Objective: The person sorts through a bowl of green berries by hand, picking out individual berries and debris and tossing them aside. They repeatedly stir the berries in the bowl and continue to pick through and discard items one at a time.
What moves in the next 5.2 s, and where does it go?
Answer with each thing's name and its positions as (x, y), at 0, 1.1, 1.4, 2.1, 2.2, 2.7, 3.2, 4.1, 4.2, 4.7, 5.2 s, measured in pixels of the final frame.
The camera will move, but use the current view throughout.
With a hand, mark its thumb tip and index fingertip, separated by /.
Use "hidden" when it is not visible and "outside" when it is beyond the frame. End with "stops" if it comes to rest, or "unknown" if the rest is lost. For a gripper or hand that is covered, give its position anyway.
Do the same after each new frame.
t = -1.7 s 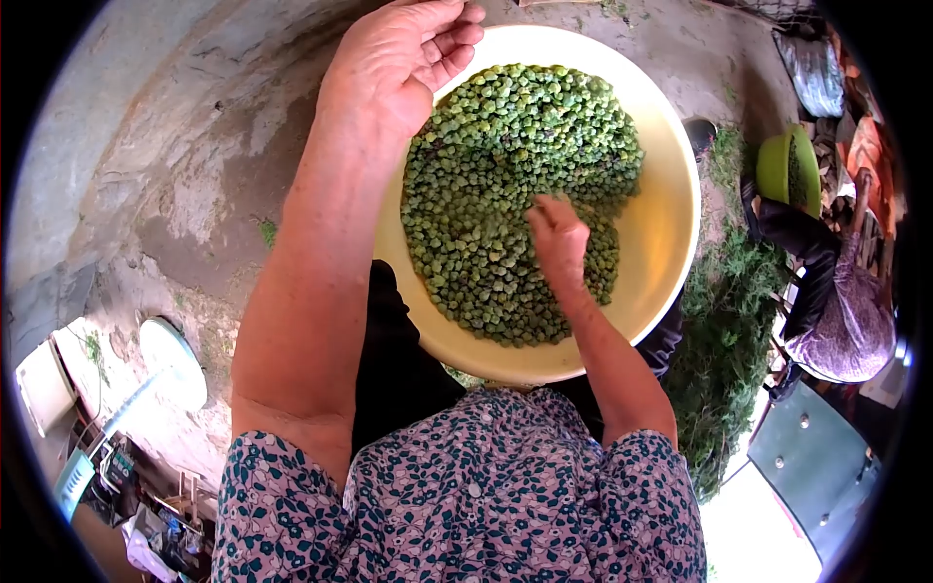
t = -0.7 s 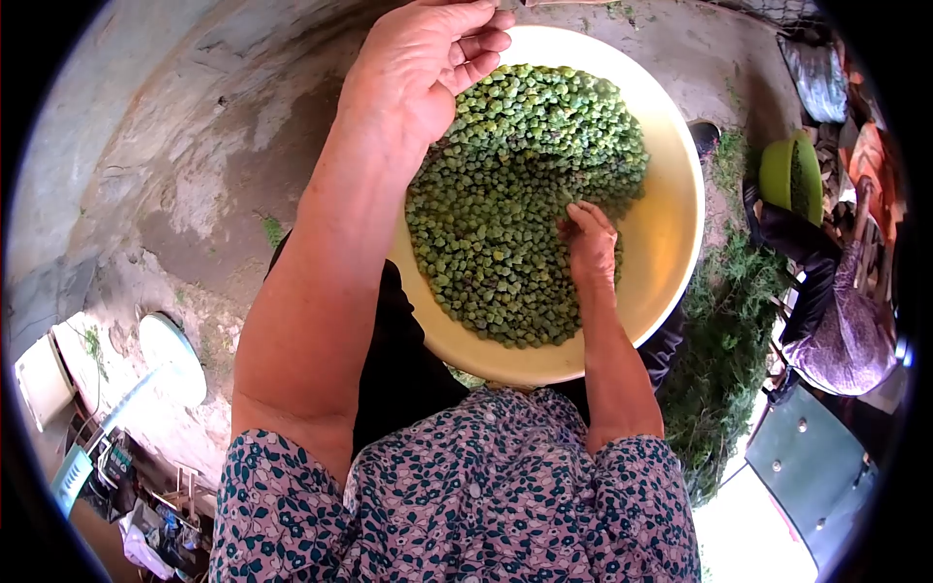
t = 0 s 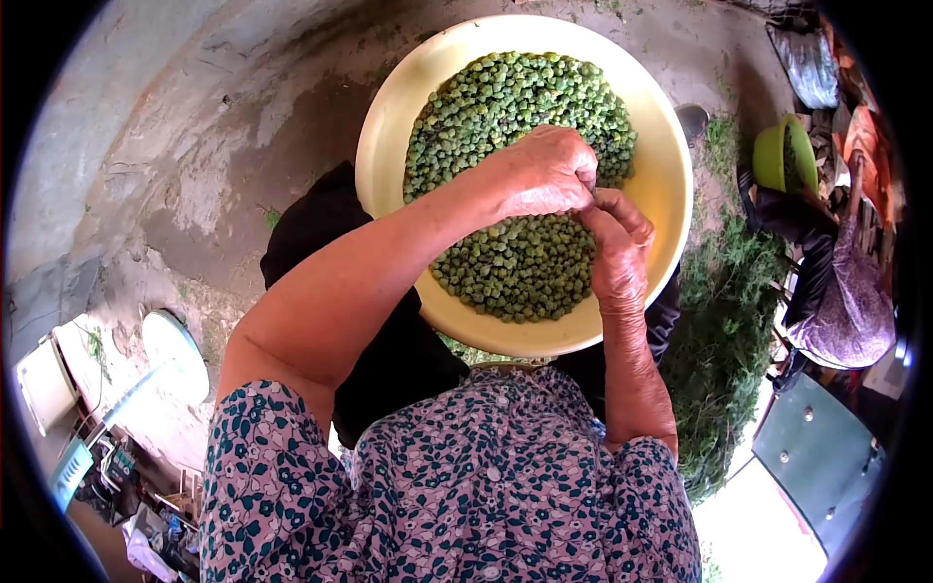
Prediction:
left hand: (583, 202)/(577, 194) (542, 259)/(549, 272) (565, 118)/(569, 105) (547, 35)/(550, 34) (550, 37)/(552, 35) (561, 45)/(565, 44) (560, 46)/(564, 47) (563, 97)/(565, 86) (561, 94)/(563, 83) (560, 90)/(559, 78) (559, 100)/(557, 88)
right hand: (583, 211)/(583, 204) (716, 287)/(719, 284) (703, 249)/(705, 232) (568, 185)/(570, 181) (578, 171)/(579, 173) (576, 143)/(577, 150) (563, 169)/(565, 172) (633, 192)/(628, 188) (698, 211)/(695, 207) (606, 179)/(611, 177) (582, 162)/(586, 166)

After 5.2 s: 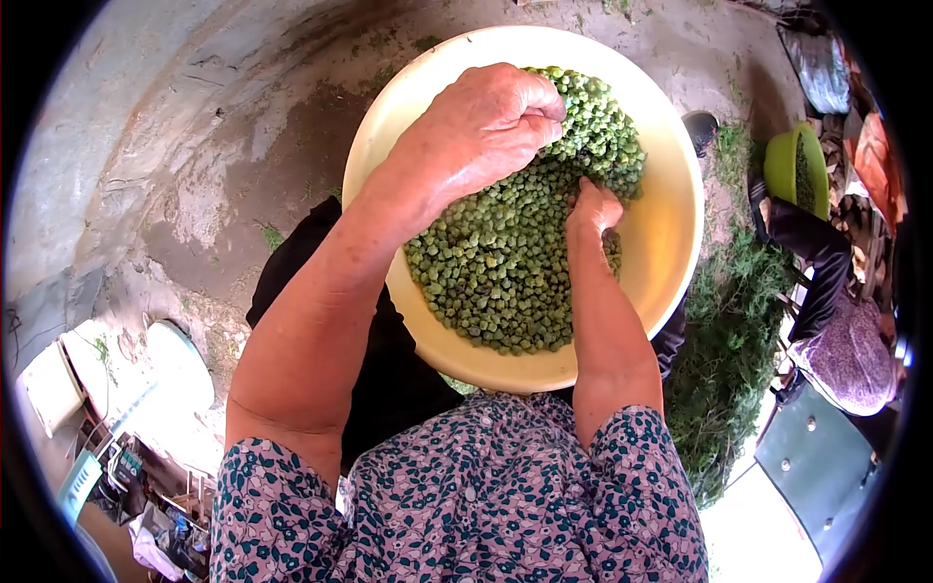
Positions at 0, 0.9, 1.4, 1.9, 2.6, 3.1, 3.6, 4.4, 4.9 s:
large yellow bowl of green berries: (523, 208) (523, 208) (523, 208) (523, 208) (523, 208) (524, 206) (517, 207) (511, 230) (501, 222)
small green berry with stem: hidden (603, 224) (538, 302) (524, 324) hidden hidden hidden hidden hidden
left hand: (551, 129)/(550, 113) (540, 192)/(543, 176) (536, 309)/(535, 300) (527, 343)/(528, 331) (491, 295)/(494, 287) (500, 341)/(505, 318) (485, 342)/(490, 327) (462, 274)/(461, 258) (442, 208)/(424, 183)
right hand: (583, 176)/(587, 180) (605, 233)/(606, 232) (542, 313)/(543, 307) (534, 336)/(534, 323) (705, 335)/(709, 323) (614, 306)/(614, 297) (540, 326)/(541, 322) (534, 341)/(533, 329) (522, 344)/(519, 333)

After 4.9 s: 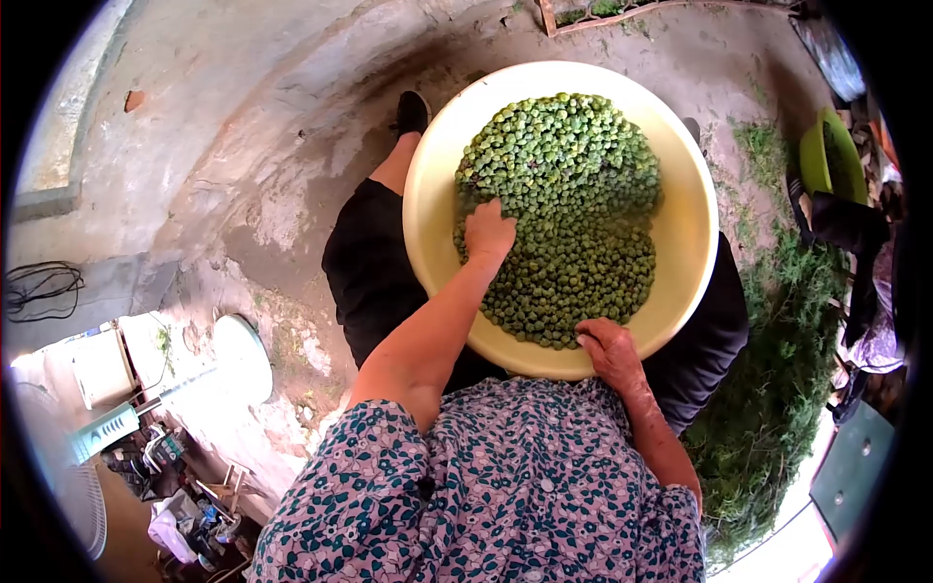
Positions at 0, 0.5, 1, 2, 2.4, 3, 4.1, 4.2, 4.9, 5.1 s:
left hand: (511, 221)/(495, 199) (585, 275)/(580, 237) (529, 251)/(532, 247) (534, 217)/(530, 221) (536, 211)/(531, 205) (533, 211)/(527, 211) (516, 275)/(516, 274) (407, 228)/(403, 220) (560, 206)/(567, 200) (566, 219)/(574, 213)
right hand: (583, 339)/(581, 329) (582, 335)/(581, 322) (582, 336)/(582, 322) (580, 337)/(578, 324) (579, 335)/(579, 322) (580, 335)/(579, 323) (591, 324)/(589, 308) (587, 328)/(586, 309) (577, 337)/(576, 318) (578, 336)/(574, 320)

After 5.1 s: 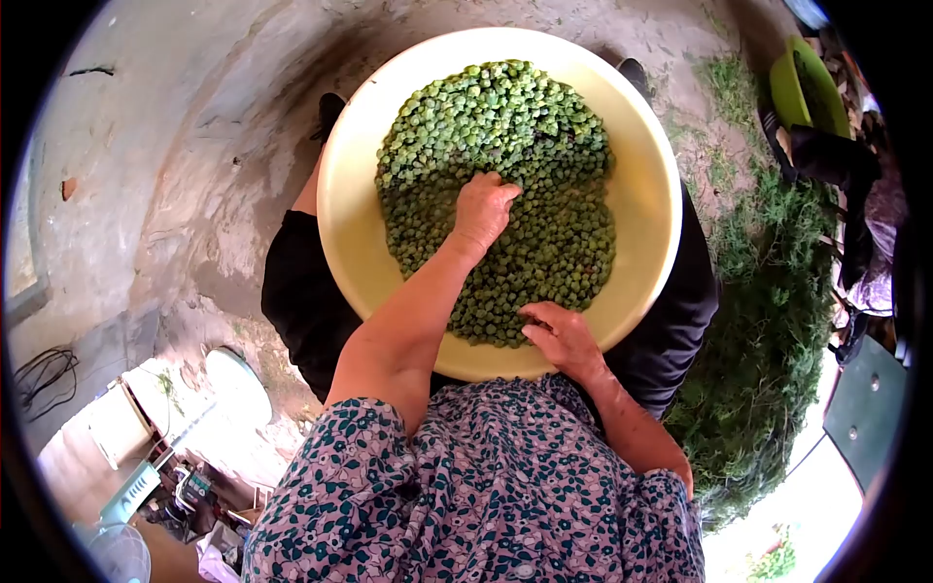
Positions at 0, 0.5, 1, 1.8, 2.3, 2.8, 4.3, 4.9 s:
left hand: (510, 198)/(517, 191) (507, 199)/(509, 189) (537, 291)/(541, 280) (377, 262)/(372, 247) (470, 301)/(472, 292) (468, 301)/(473, 299) (326, 82)/(328, 77) (353, 54)/(355, 53)
right hand: (530, 330)/(525, 312) (532, 320)/(529, 305) (551, 293)/(542, 287) (542, 315)/(540, 300) (563, 301)/(562, 291) (570, 295)/(569, 283) (525, 256)/(518, 244) (526, 228)/(518, 214)

